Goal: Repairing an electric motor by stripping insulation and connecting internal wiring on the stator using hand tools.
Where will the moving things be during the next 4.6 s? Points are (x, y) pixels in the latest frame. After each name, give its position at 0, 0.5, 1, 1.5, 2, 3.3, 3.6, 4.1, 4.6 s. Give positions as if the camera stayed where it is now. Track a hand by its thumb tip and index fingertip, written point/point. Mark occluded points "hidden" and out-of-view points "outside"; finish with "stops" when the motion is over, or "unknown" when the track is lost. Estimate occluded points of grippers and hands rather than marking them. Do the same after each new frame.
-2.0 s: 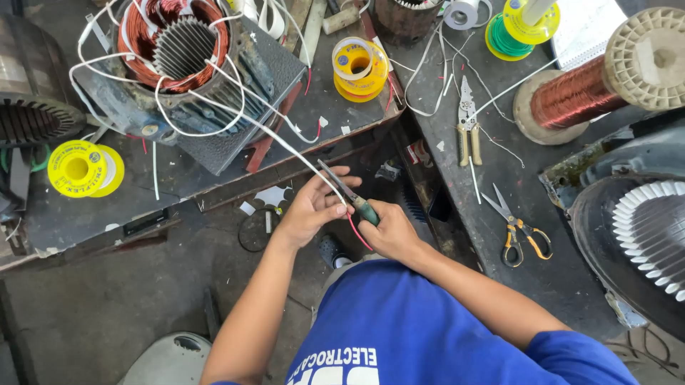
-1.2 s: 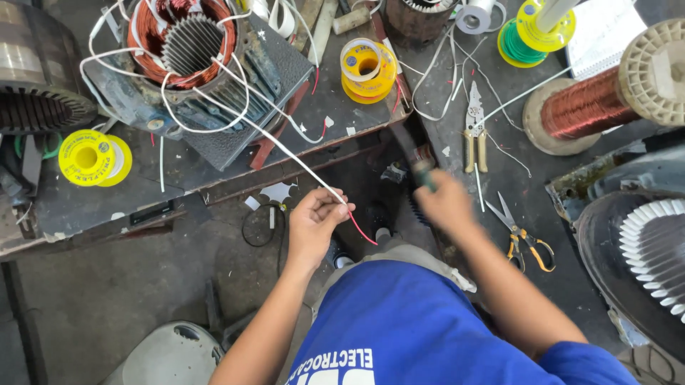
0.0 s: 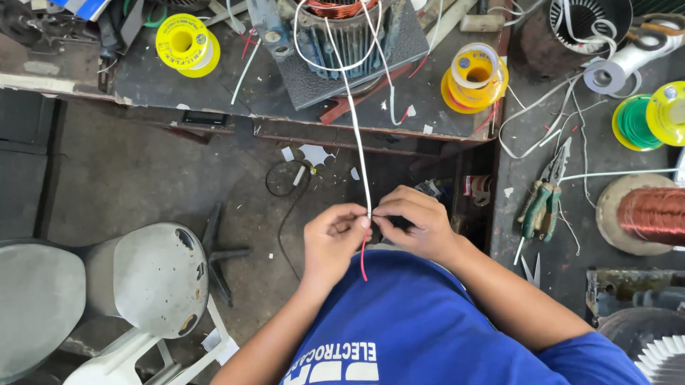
blue spiral notebook: (73, 6) (73, 6) (73, 6) (73, 6) (73, 6) (73, 6) (73, 6) outside outside
white-sleeved lead wire with red tip: (356, 134) (371, 131) (369, 130) (354, 137) (357, 130) (376, 111) (353, 124) stops
left hand: (366, 220)/(365, 212) (380, 213)/(379, 205) (375, 206)/(380, 201) (378, 207)/(384, 205) (379, 203)/(383, 200) (330, 173)/(336, 174) (94, 51)/(108, 58) outside outside
right hand: (375, 213)/(373, 215) (387, 210)/(392, 216) (388, 208)/(385, 206) (380, 214)/(380, 212) (377, 214)/(376, 204) (396, 183)/(396, 187) (412, 167)/(415, 159) (165, 96)/(169, 94) (89, 29)/(120, 15)

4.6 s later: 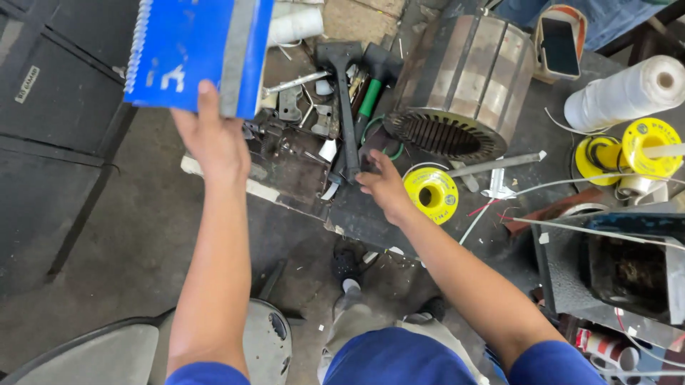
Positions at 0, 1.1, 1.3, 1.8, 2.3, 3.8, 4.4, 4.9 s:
cream-handled combination pliers: hidden (357, 88) (357, 81) (359, 76) (348, 51) outside outside outside
blue spiral notebook: (198, 51) (275, 78) stops
white-sleeved lead wire with red tip: (637, 373) (637, 373) (637, 373) (637, 373) (637, 373) (652, 355) outside outside
left hand: (201, 77)/(172, 65) (334, 108)/(328, 97) (358, 100)/(353, 90) (362, 90)/(356, 84) (320, 62)/(331, 56) (573, 372)/(579, 358) outside outside
right hand: (357, 177)/(373, 155) (417, 203)/(409, 195) (404, 184)/(396, 179) (377, 160)/(367, 158) (353, 107)/(357, 86) outside outside outside

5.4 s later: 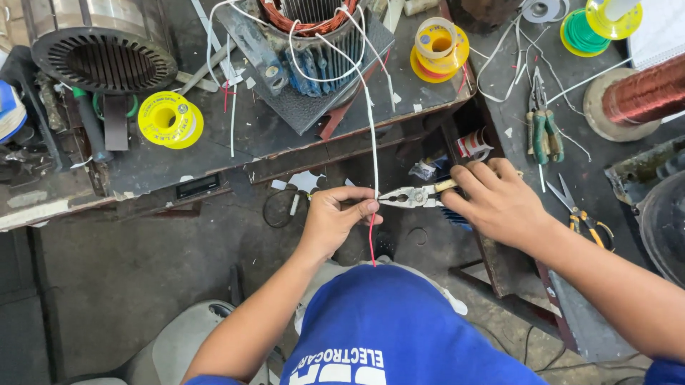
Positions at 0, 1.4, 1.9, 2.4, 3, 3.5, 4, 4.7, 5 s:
cream-handled combination pliers: (422, 197) (520, 145) (527, 145) stops
white-sleeved lead wire with red tip: (372, 134) (391, 129) (384, 126) (345, 133) (343, 129) (355, 128) (353, 128) (360, 134) (350, 130)
left hand: (378, 202)/(376, 192) (383, 204)/(387, 191) (387, 212)/(374, 196) (353, 220)/(346, 209) (346, 218)/(347, 210) (350, 215)/(346, 204) (356, 214)/(341, 211) (358, 233)/(361, 219) (348, 226)/(352, 211)
right hand: (467, 190)/(449, 192) (510, 173)/(521, 161) (423, 189)/(420, 170) (355, 209)/(345, 201) (346, 201)/(345, 200) (371, 184)/(360, 178) (356, 199)/(351, 206) (364, 192)/(356, 199) (368, 196)/(357, 191)

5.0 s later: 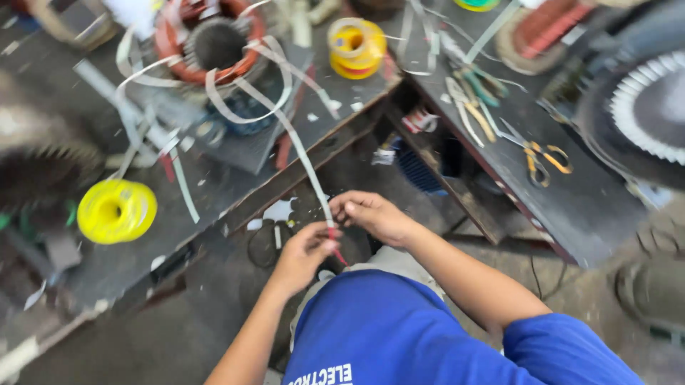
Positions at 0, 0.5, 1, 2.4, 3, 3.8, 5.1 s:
orange and black scissors: (534, 151) (534, 151) (534, 151) (513, 145) (476, 111) (541, 144) (343, 158)
white-sleeved lead wire with red tip: (302, 155) (289, 123) stops
left hand: (336, 242)/(334, 226) (379, 191)/(381, 181) (424, 93)/(426, 79) (390, 119)/(396, 124) (353, 133)/(357, 132) (373, 136)/(376, 140) (250, 157)/(263, 157)
right hand: (344, 207)/(331, 207) (421, 151)/(416, 147) (479, 98)/(484, 79) (505, 162)/(502, 145) (481, 121)/(458, 114) (547, 151)/(528, 149) (359, 164)/(346, 180)

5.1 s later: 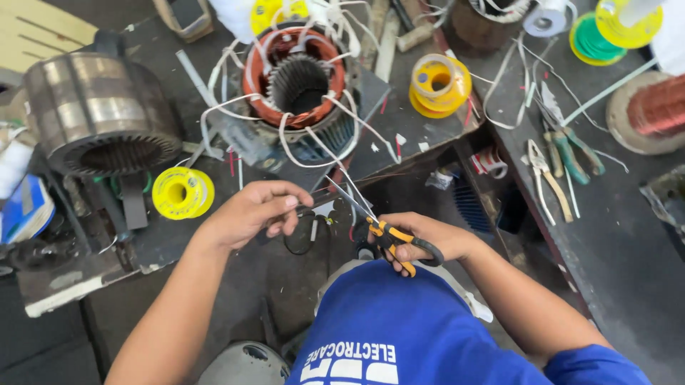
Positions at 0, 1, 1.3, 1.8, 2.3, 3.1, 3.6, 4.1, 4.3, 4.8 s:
orange and black scissors: (383, 230) (356, 223) (469, 201) (618, 184) (612, 205) stops
dark grey square base plate: (366, 118) (366, 118) (366, 118) (366, 118) (366, 118) (336, 150) (330, 149) (339, 149) (339, 152) (360, 149)
left hand: (295, 202)/(307, 201) (302, 211)/(311, 213) (302, 215)/(313, 216) (395, 190)/(400, 189) (429, 188)/(430, 183) (267, 159)/(264, 155) (227, 126)/(225, 118) (219, 95)/(216, 82) (218, 95)/(211, 81) (389, 185)/(375, 144)
right hand: (394, 255)/(380, 252) (349, 256)/(348, 230) (445, 218)/(462, 181) (592, 201)/(596, 188) (443, 195)/(435, 200) (370, 107)/(368, 115) (331, 113)/(332, 121) (342, 105)/(337, 115) (346, 102)/(343, 110) (367, 94)/(372, 104)

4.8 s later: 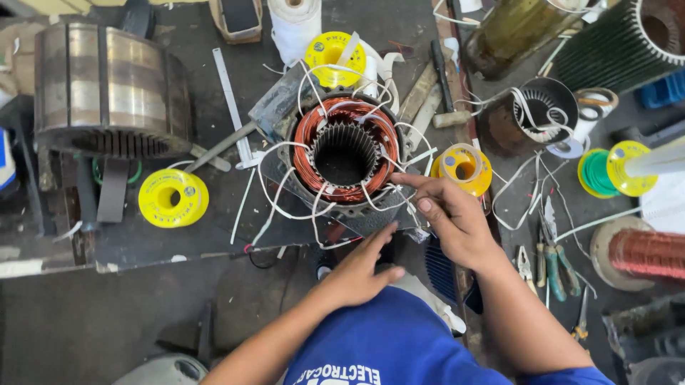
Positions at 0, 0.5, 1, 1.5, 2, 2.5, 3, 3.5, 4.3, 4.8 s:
left hand: (402, 271)/(396, 222) (444, 271)/(448, 265) (430, 273)/(429, 259) (405, 270)/(402, 250) (402, 273)/(401, 253) (405, 273)/(405, 255) (435, 269)/(435, 246) (405, 274)/(401, 239) (379, 240)/(376, 218) (376, 240)/(371, 214)
right hand: (423, 201)/(421, 207) (455, 172)/(452, 175) (437, 183)/(426, 177) (431, 220)/(421, 172) (464, 100)/(454, 118) (329, 101)/(292, 92) (441, 192)/(424, 176) (403, 164)/(398, 139) (408, 161)/(404, 153) (433, 194)/(426, 188)

